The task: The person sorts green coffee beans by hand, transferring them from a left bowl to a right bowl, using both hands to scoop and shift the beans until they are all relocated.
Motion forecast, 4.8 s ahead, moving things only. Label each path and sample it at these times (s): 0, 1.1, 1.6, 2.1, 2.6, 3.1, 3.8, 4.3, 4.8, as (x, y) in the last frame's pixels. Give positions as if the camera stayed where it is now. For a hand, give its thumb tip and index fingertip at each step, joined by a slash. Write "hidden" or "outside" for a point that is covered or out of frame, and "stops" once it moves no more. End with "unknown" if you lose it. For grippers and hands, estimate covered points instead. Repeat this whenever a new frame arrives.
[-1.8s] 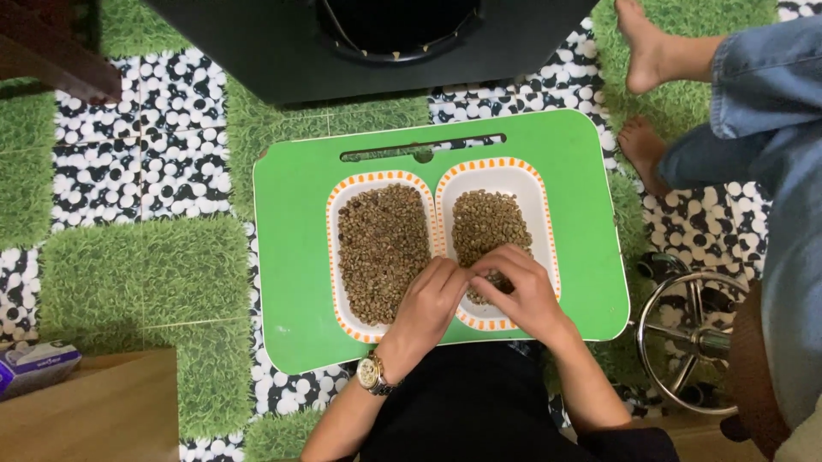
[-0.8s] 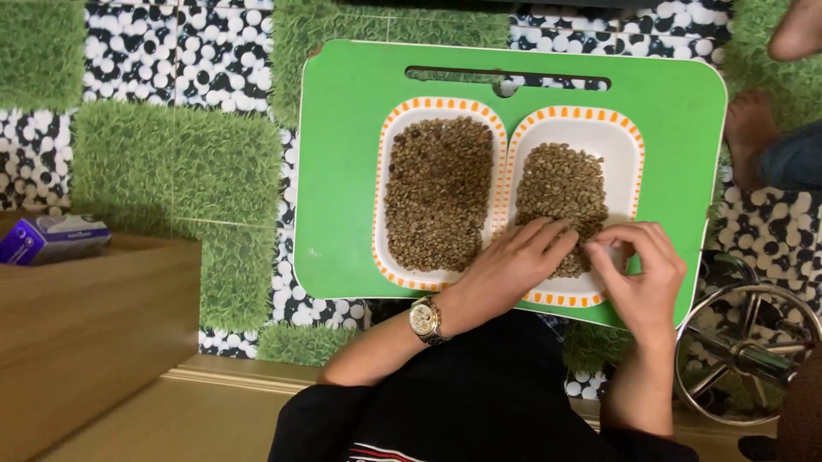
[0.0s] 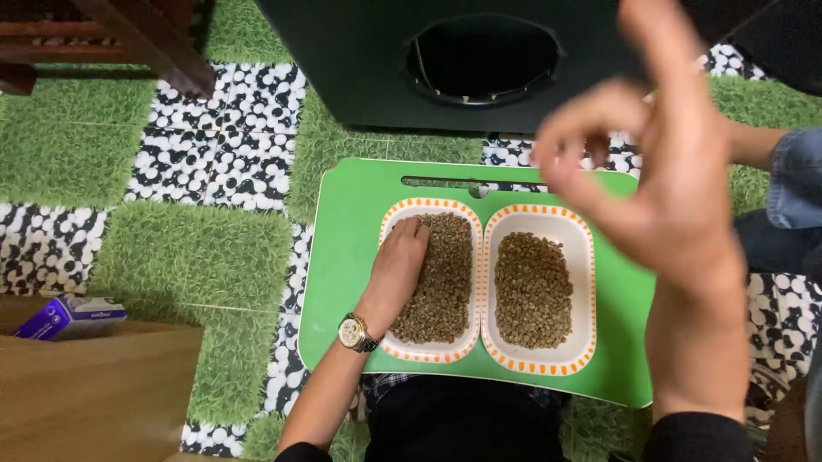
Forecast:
left hand: (416, 252)/(423, 233) (413, 265)/(415, 265) (414, 272)/(417, 272) (415, 278)/(415, 274) (513, 303)/(519, 306) (492, 282)/(487, 282) (436, 236)/(442, 227) (434, 241)/(452, 224) (444, 259)/(447, 253)
right hand: (540, 143)/(616, 14) (439, 226)/(439, 214) (437, 228)/(439, 223) (525, 281)/(528, 279) (546, 293)/(547, 296) (543, 294)/(545, 295) (539, 297)/(541, 295) stops

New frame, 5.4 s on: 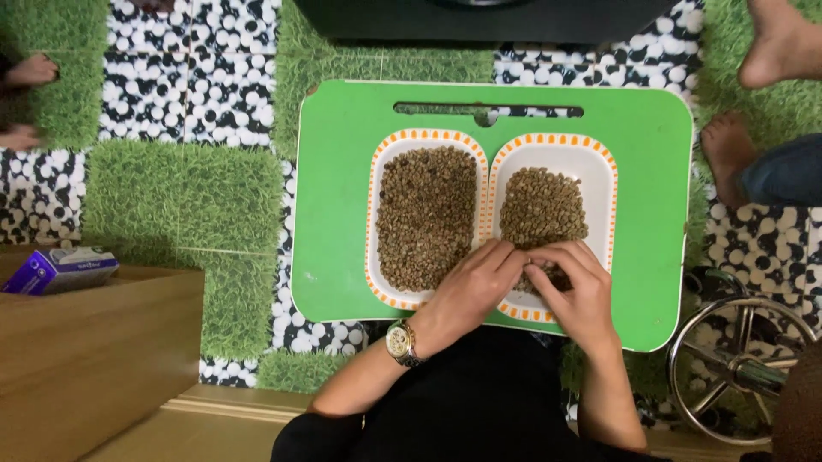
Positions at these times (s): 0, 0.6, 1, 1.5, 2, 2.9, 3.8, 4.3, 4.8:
left hand: (515, 259)/(520, 261) (512, 257)/(528, 256) (518, 252)/(534, 257) (545, 270)/(529, 263) (416, 216)/(415, 209) (386, 186)/(394, 176) (385, 186)/(397, 182) (387, 187)/(399, 182) (423, 190)/(418, 183)
right hand: (527, 263)/(528, 257) (547, 255)/(546, 253) (543, 258)/(544, 256) (559, 253)/(563, 253) (553, 248)/(555, 247) (551, 248)/(555, 247) stops

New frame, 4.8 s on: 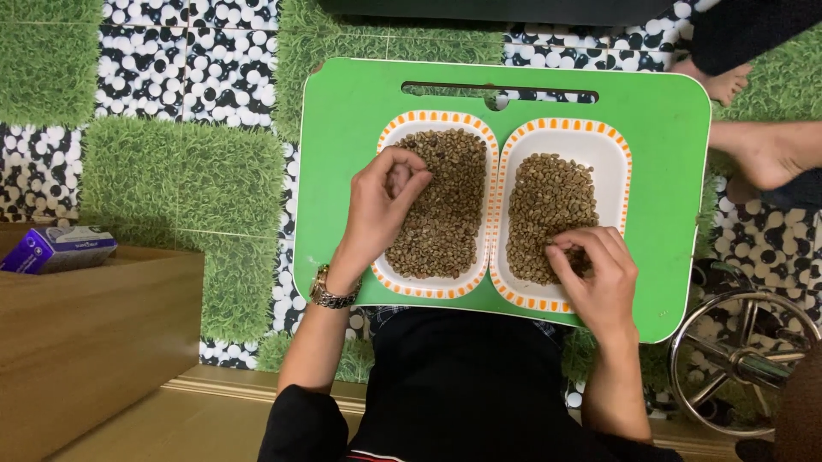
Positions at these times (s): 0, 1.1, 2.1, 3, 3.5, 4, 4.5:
green coffee bean: (426, 171) (547, 246) hidden hidden hidden hidden hidden
left hand: (428, 179)/(423, 172) (543, 252)/(538, 243) (518, 244)/(509, 232) (434, 219)/(424, 203) (434, 219)/(432, 210) (434, 219)/(433, 218) (436, 219)/(435, 216)
right hand: (551, 244)/(556, 240) (547, 250)/(545, 249) (558, 244)/(559, 240) (456, 224)/(459, 195) (454, 219)/(458, 197) (458, 217)/(459, 202) (455, 217)/(453, 204)

